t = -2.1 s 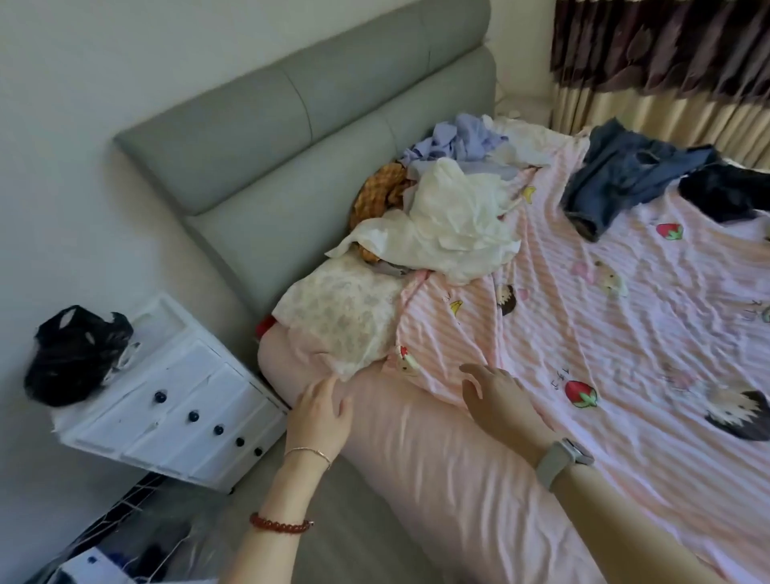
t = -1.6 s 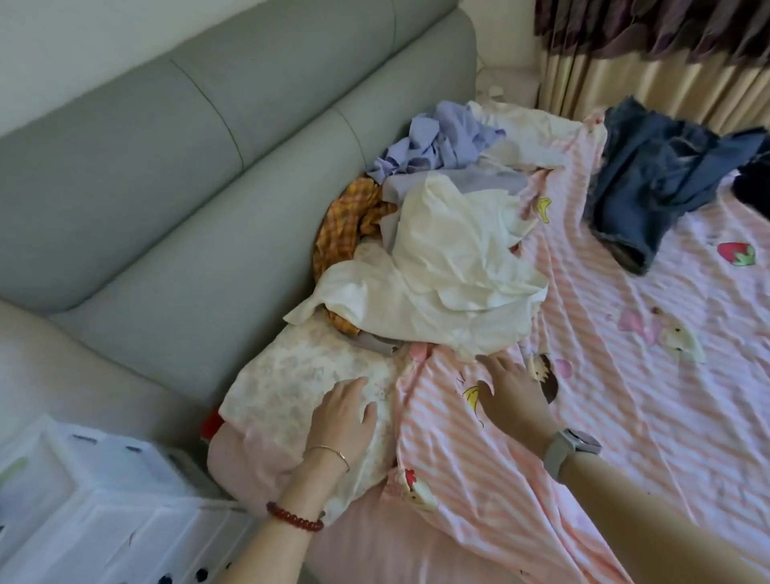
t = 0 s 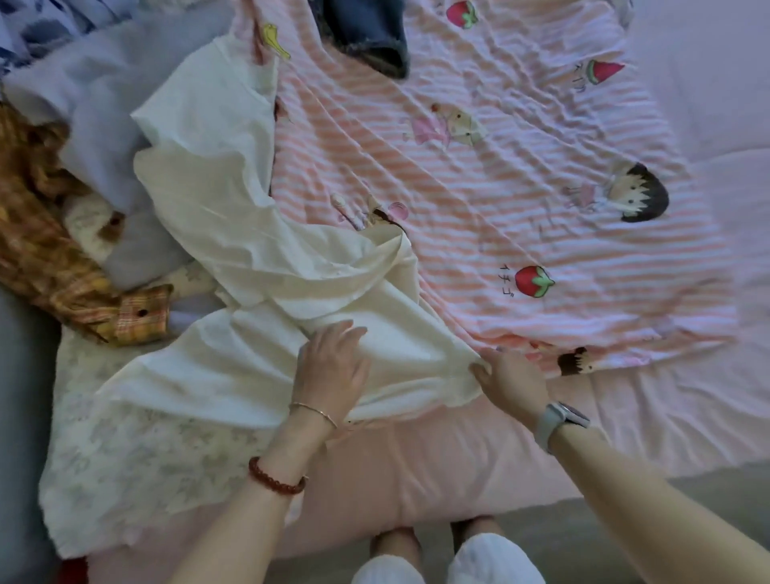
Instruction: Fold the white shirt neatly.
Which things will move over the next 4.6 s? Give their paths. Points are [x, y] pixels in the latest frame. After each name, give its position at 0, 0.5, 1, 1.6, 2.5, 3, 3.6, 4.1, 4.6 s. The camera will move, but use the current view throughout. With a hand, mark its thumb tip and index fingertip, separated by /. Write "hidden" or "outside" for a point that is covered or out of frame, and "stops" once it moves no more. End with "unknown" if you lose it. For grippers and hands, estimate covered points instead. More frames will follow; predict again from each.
white shirt: [295, 283] [296, 294] [354, 305] hidden hidden hidden hidden hidden hidden
left hand: [363, 361]/[359, 331] [391, 346]/[374, 358] [496, 282]/[518, 218] unknown
right hand: [473, 361]/[476, 354] [378, 286]/[387, 279] [536, 306]/[518, 282] unknown

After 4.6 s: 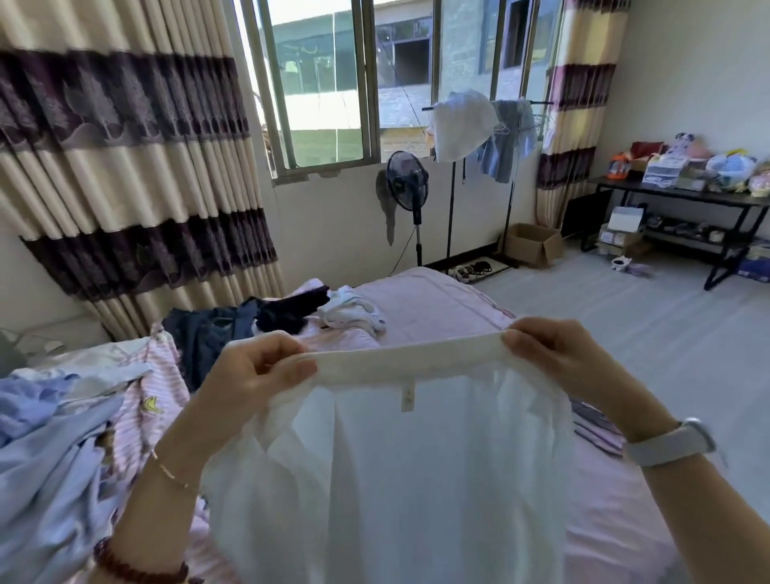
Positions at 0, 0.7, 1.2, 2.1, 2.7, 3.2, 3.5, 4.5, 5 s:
white shirt: [397, 482] [337, 460] [340, 447] [346, 476] [343, 469] [342, 472] [348, 475] [354, 480] [353, 484]
left hand: [317, 363]/[318, 370] [273, 378]/[269, 380] [283, 383]/[275, 373] outside [299, 572]/[300, 573] outside/[334, 580] outside outside [368, 515]/[362, 504]
right hand: [496, 336]/[508, 357] [373, 367]/[380, 372] [347, 368]/[351, 352] outside [354, 552]/[345, 554] [308, 559]/[310, 564] [381, 576]/[367, 580] [433, 557]/[424, 544] [435, 505]/[442, 485]

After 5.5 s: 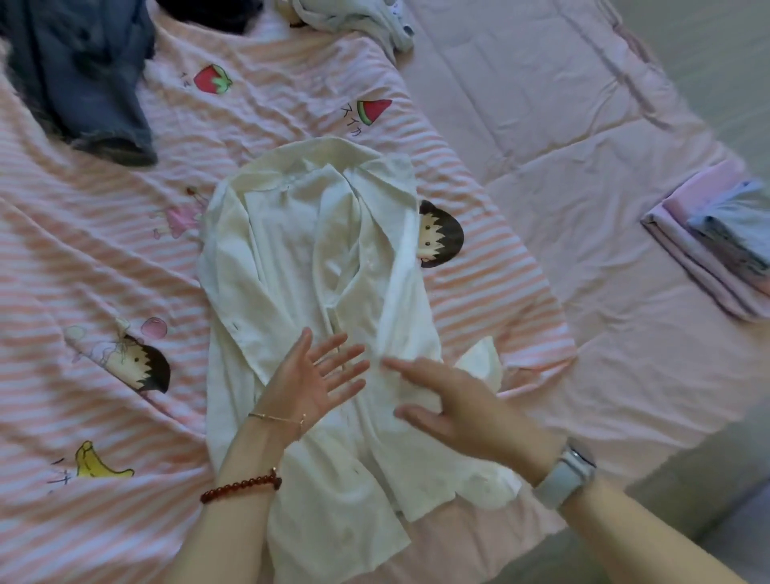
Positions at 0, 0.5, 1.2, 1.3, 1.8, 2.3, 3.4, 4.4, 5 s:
white shirt: [343, 331] [328, 354] [365, 320] [365, 313] [372, 298] [360, 290] [402, 249] [371, 293] [376, 295]
left hand: [315, 328]/[346, 338] [296, 391]/[310, 397] [367, 341]/[336, 327] [375, 290]/[345, 274] [324, 188]/[305, 194] [520, 229]/[493, 190] [547, 180]/[543, 175] [495, 312]/[496, 305] [522, 343]/[532, 325]
right hand: [396, 399]/[386, 361] [419, 353]/[421, 355] [540, 237]/[538, 205] [514, 248]/[509, 217] [486, 253]/[490, 224] [600, 273]/[591, 269] [664, 238]/[668, 227] [600, 302]/[589, 286] [609, 277]/[599, 292]

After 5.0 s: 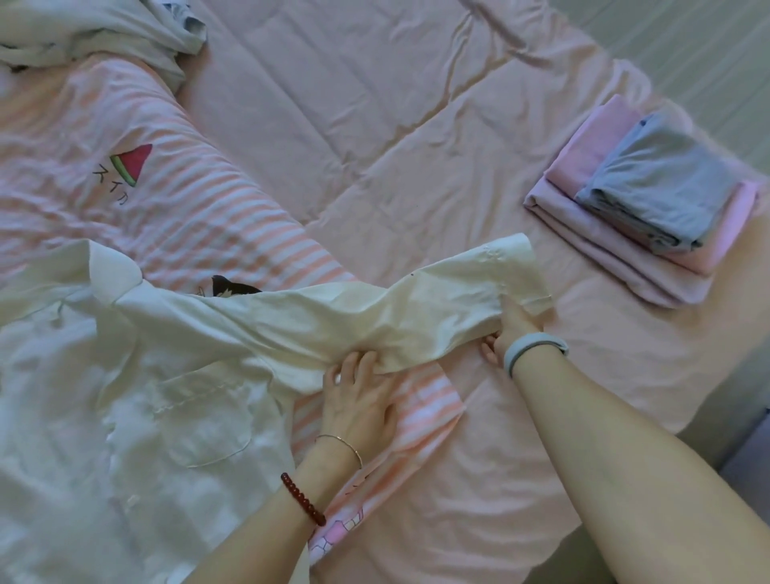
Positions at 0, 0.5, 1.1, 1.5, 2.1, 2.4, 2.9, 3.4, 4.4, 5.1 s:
white shirt: [156, 440] [38, 551] [106, 531] [85, 535] [41, 564] [153, 497] outside [63, 556] outside [140, 483]
left hand: [384, 425]/[393, 398] [155, 406]/[173, 394] [40, 557]/[49, 541] outside [17, 560]/[14, 531] outside outside outside outside [9, 493]/[5, 459]
right hand: [494, 294]/[491, 311] [321, 299]/[310, 300] [69, 515]/[60, 475] [42, 416]/[39, 445] outside [24, 583]/[22, 549] outside outside outside [229, 439]/[226, 383]

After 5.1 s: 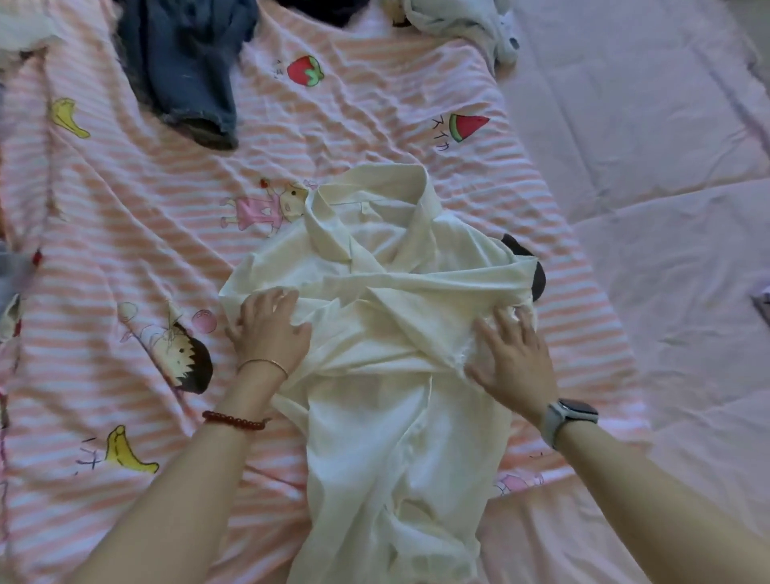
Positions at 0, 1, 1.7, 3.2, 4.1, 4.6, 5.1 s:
white shirt: [391, 361] [391, 355] [386, 368] [392, 373] [409, 418] stops
left hand: [303, 319]/[301, 293] [279, 289]/[274, 293] [324, 415]/[293, 385] [326, 421]/[306, 400] outside outside/[391, 560] outside/[411, 555]
right hand: [471, 362]/[480, 319] [547, 307]/[538, 325] [500, 296]/[498, 278] [531, 364]/[557, 348] [596, 553]/[591, 543] [483, 550]/[484, 519] outside/[480, 576]

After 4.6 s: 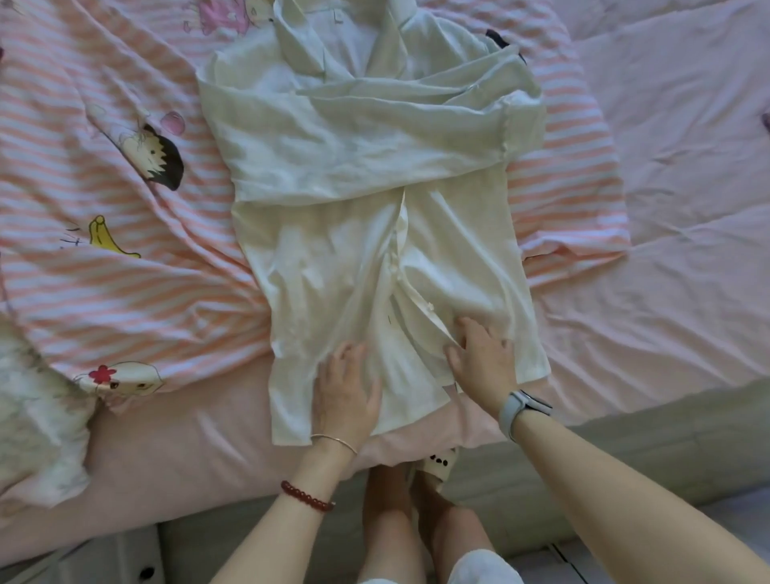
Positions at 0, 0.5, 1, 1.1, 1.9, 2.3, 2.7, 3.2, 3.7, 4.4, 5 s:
white shirt: [379, 217] [382, 211] [380, 218] [382, 217] [382, 219] [392, 241] [388, 235] [376, 206] [378, 174] [377, 155] [375, 158]
left hand: [374, 381]/[361, 346] [421, 376]/[384, 356] [356, 390]/[361, 391] [375, 400]/[371, 406] [296, 369]/[289, 377] [280, 428]/[265, 425] [307, 270]/[283, 235] [284, 131]/[278, 128] [287, 9]/[291, 31] [280, 3]/outside outside/[260, 1]
right hand: [449, 342]/[454, 322] [469, 384]/[441, 347] [422, 433]/[401, 417] [428, 402]/[411, 395] [523, 340]/[531, 332] [573, 384]/[573, 366] [474, 232]/[477, 187] [438, 124]/[448, 103] outside outside outside

